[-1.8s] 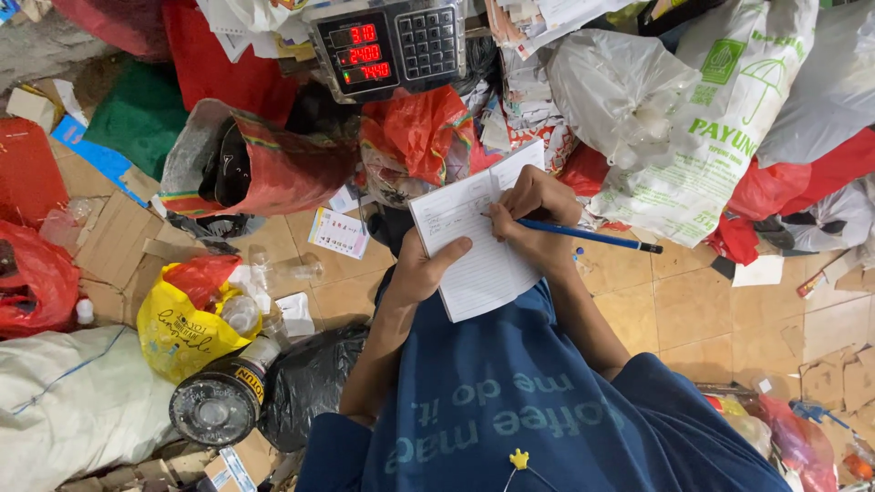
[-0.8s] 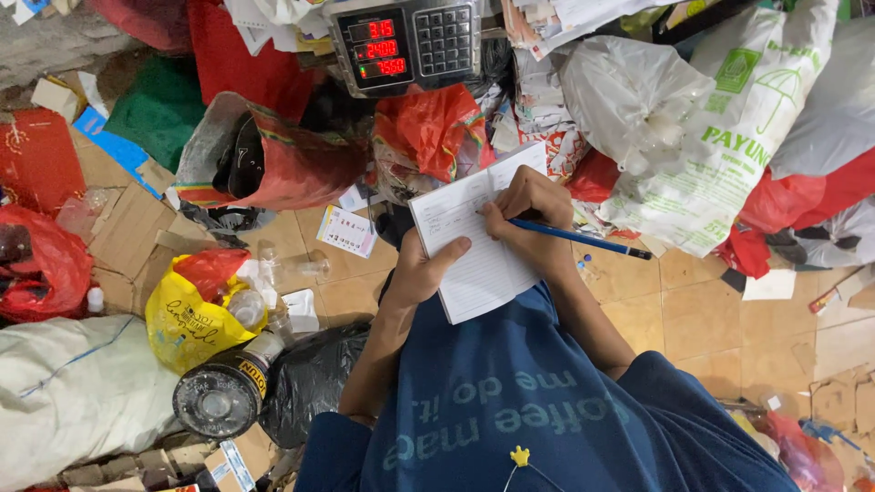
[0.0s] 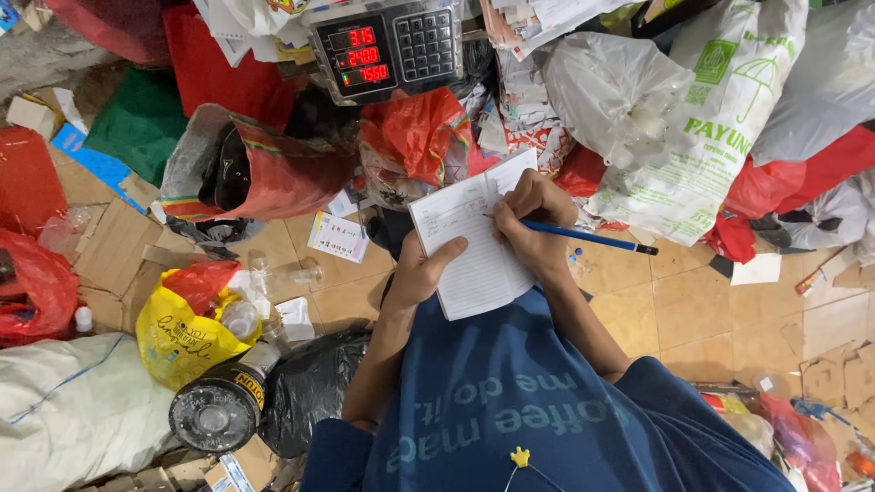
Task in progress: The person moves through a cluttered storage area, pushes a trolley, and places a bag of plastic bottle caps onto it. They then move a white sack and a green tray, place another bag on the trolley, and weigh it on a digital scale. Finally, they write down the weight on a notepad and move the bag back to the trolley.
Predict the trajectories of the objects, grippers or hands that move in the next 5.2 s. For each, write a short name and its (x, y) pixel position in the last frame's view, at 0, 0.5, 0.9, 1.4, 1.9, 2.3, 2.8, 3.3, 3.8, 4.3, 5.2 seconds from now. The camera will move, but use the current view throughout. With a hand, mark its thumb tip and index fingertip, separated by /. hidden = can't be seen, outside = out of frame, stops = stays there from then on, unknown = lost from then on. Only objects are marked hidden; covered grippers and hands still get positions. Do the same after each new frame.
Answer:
small white notepad: (477, 236) (482, 231) (483, 234) (479, 238) (468, 254) (450, 221) (478, 193) outside outside outside outside
blue pen: (577, 234) (574, 230) (579, 230) (578, 225) (545, 215) (485, 205) hidden hidden hidden hidden hidden
red striped bag of bottle caps: (413, 145) (413, 145) (413, 145) (413, 145) (413, 145) (413, 145) (413, 145) (413, 145) (409, 130) (413, 147) (405, 244)
left hand: (463, 242)/(468, 218) (464, 237)/(471, 215) (464, 236)/(471, 215) (464, 235)/(469, 212) (430, 244)/(444, 229) (394, 197)/(429, 177) (452, 179)/(456, 165) (381, 98)/(394, 73) (417, 161)/(402, 125) (404, 221)/(415, 187) (352, 226)/(362, 239)
right hand: (497, 198)/(523, 219) (493, 196)/(519, 212) (500, 195)/(525, 214) (501, 197)/(525, 213) (480, 184)/(504, 183) (460, 161)/(474, 148) (494, 155)/(487, 123) (442, 16)/outside outside (392, 163)/(434, 120) (370, 285)/(369, 274)

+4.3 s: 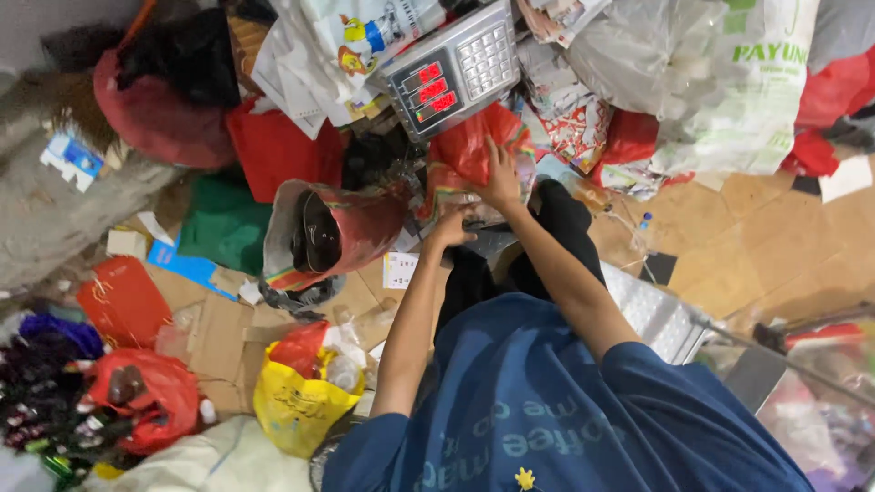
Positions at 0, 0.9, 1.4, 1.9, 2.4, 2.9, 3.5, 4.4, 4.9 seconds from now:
red striped bag of bottle caps: (474, 164) (471, 245) (525, 327) (538, 376) (627, 388) (629, 353) (610, 357) (632, 361) (645, 367)
left hand: (477, 237)/(477, 203) (431, 256)/(439, 268) (497, 307)/(500, 317) (561, 362)/(548, 346) (693, 402)/(690, 381) (674, 396)/(668, 392) (664, 396)/(665, 386) (715, 421)/(732, 420) (813, 461)/(828, 469)
right hand: (458, 185)/(487, 133) (474, 305)/(469, 294) (524, 424)/(527, 427) (583, 438)/(584, 435) outside (673, 425)/(674, 422) (722, 439)/(727, 439) (687, 447)/(682, 441) (702, 437)/(703, 458)

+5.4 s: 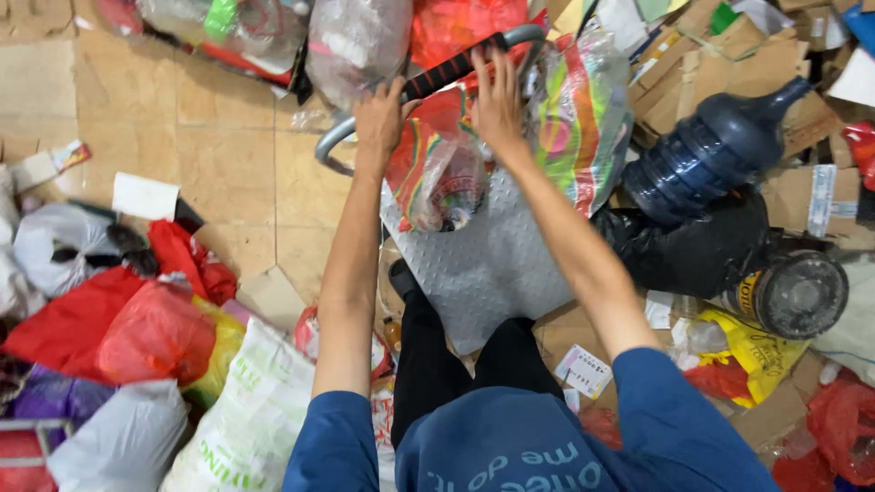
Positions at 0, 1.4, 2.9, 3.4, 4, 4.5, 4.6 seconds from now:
metal platform trolley: (473, 230) (452, 239) (427, 261) (392, 258) (348, 246) (293, 225) (286, 219)
left hand: (419, 101)/(399, 79) (302, 178)/(298, 178) (283, 158)/(291, 158) (182, 206)/(205, 202) (111, 166)/(139, 164) (4, 137)/(39, 137) outside/(35, 136)
right hand: (481, 98)/(479, 52) (386, 84)/(385, 85) (233, 223)/(255, 228) (176, 256)/(194, 263) (84, 217)/(122, 219) (7, 199)/(39, 203) (1, 194)/(23, 205)

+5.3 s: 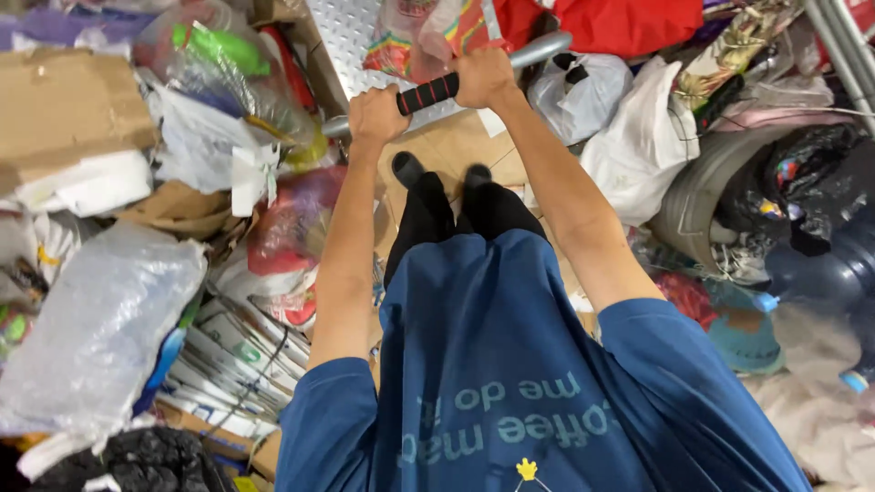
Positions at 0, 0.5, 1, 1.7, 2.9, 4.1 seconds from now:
metal platform trolley: (403, 25) (446, 106) (450, 189) (489, 286) (501, 402) outside
left hand: (404, 112)/(395, 98) (426, 199)/(418, 187) (453, 282)/(446, 272) (466, 349)/(458, 338) (499, 446)/(496, 439) outside
right hand: (461, 88)/(450, 74) (484, 173)/(484, 165) (501, 263)/(498, 252) (516, 344)/(512, 330) (541, 445)/(542, 437) outside

